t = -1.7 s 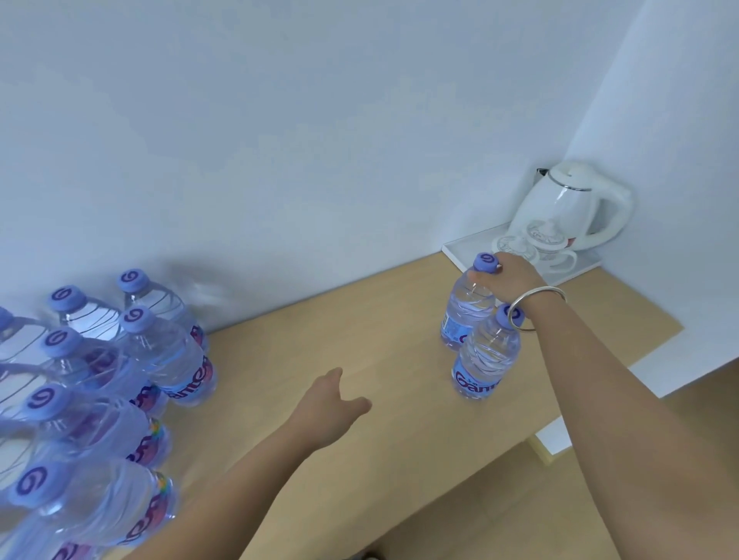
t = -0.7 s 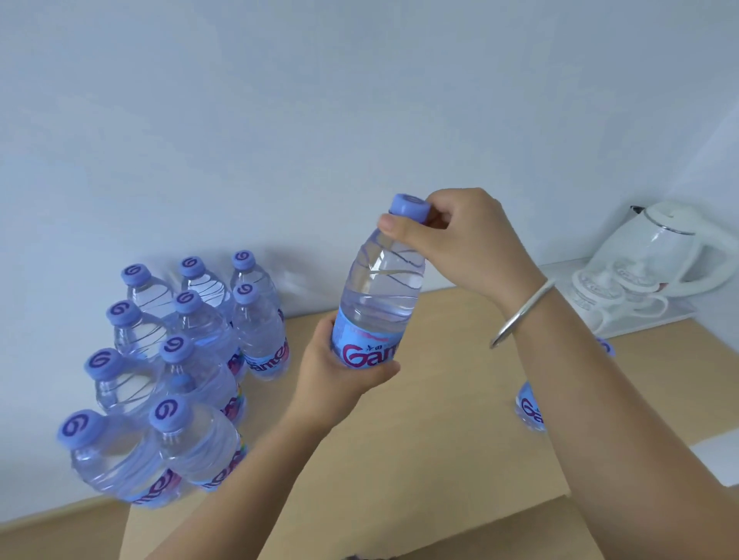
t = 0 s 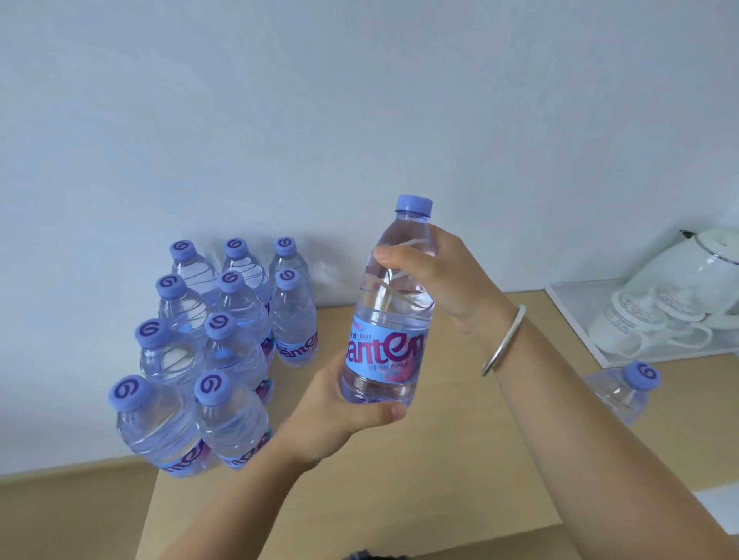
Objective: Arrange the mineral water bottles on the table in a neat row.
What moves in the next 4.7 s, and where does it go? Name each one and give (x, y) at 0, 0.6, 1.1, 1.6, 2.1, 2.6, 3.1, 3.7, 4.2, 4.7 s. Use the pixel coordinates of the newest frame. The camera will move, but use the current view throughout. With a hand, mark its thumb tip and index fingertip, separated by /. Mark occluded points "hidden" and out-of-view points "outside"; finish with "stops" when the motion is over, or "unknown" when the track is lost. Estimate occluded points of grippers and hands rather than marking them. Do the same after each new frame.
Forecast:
water bottle with blue cap: (393, 309) (342, 324) (293, 353) (292, 359) (292, 359) (291, 353) stops
water bottle with blue cap: (612, 396) (612, 396) (612, 396) (612, 396) (612, 396) (612, 396) (600, 401) (506, 348) (446, 338) (399, 349)
left hand: (407, 418)/(394, 368) (363, 406)/(334, 370) (334, 421)/(294, 387) (337, 418)/(310, 383) (345, 411)/(315, 395) (458, 411)/(425, 379) (487, 437)/(454, 404) (488, 441)/(473, 388) (423, 433)/(447, 417) (395, 447)/(419, 420)
right hand: (376, 254)/(378, 257) (324, 284)/(326, 277) (272, 351)/(271, 320) (277, 357)/(278, 324) (280, 359)/(292, 300) (590, 309)/(608, 288) (583, 381)/(597, 378) (498, 295)/(511, 288) (468, 269)/(436, 244) (406, 282)/(389, 268)

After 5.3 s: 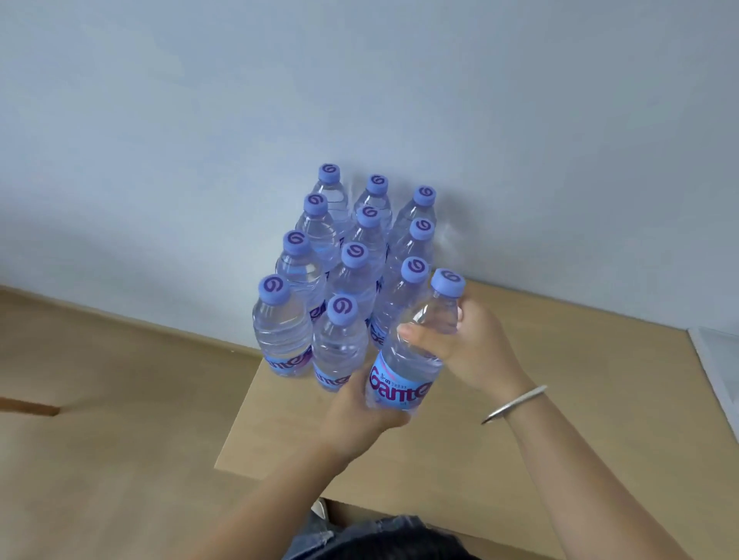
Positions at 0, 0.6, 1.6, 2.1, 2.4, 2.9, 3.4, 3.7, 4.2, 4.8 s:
water bottle with blue cap: (416, 344) (395, 348) (396, 355) stops
left hand: (411, 421)/(403, 375) (403, 415)/(383, 390) (277, 363)/(242, 334) (298, 356)/(286, 300) (298, 359)/(286, 299) (298, 287)/(297, 250) (302, 290)/(308, 265) (283, 225)/(291, 216) (325, 238)/(323, 223) (309, 196)/(308, 196)
right hand: (401, 327)/(416, 314) (365, 341)/(406, 313) (372, 402)/(404, 344) (366, 379)/(400, 349) (363, 378)/(398, 353) (412, 327)/(420, 292) (411, 323)/(410, 306) (437, 303)/(431, 292) (414, 270)/(410, 253) (435, 212)/(421, 230)

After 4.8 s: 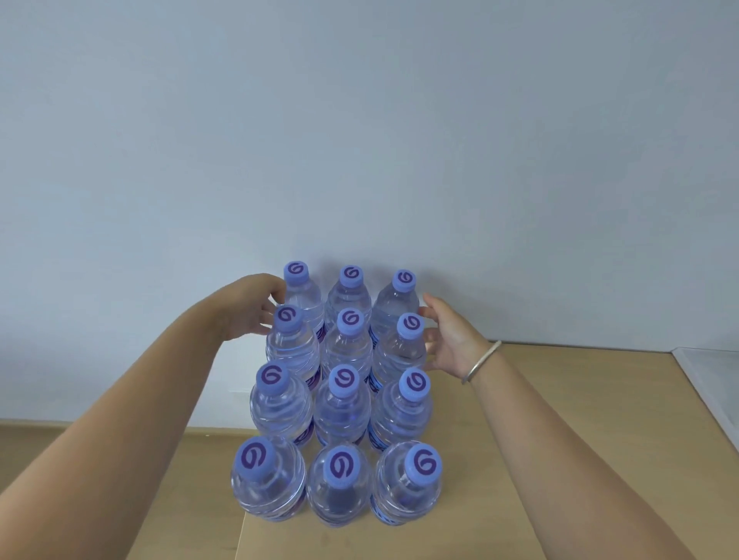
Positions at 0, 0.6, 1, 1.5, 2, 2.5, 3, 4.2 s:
water bottle with blue cap: (269, 478) (269, 478) (269, 478) (269, 478) (269, 478) (269, 478) (269, 474) (256, 471)
left hand: (275, 301)/(275, 305) (320, 454)/(273, 317) (373, 509)/(323, 440) (366, 490)/(346, 435) (382, 504)/(335, 427) (331, 554)/(208, 461) (306, 496)/(251, 445) (349, 528)/(357, 440)
right hand: (417, 295)/(405, 313) (449, 412)/(457, 353) (368, 531)/(416, 437) (373, 511)/(403, 463) (366, 522)/(401, 463) (311, 557)/outside (313, 511)/(318, 554) (377, 492)/(416, 435)

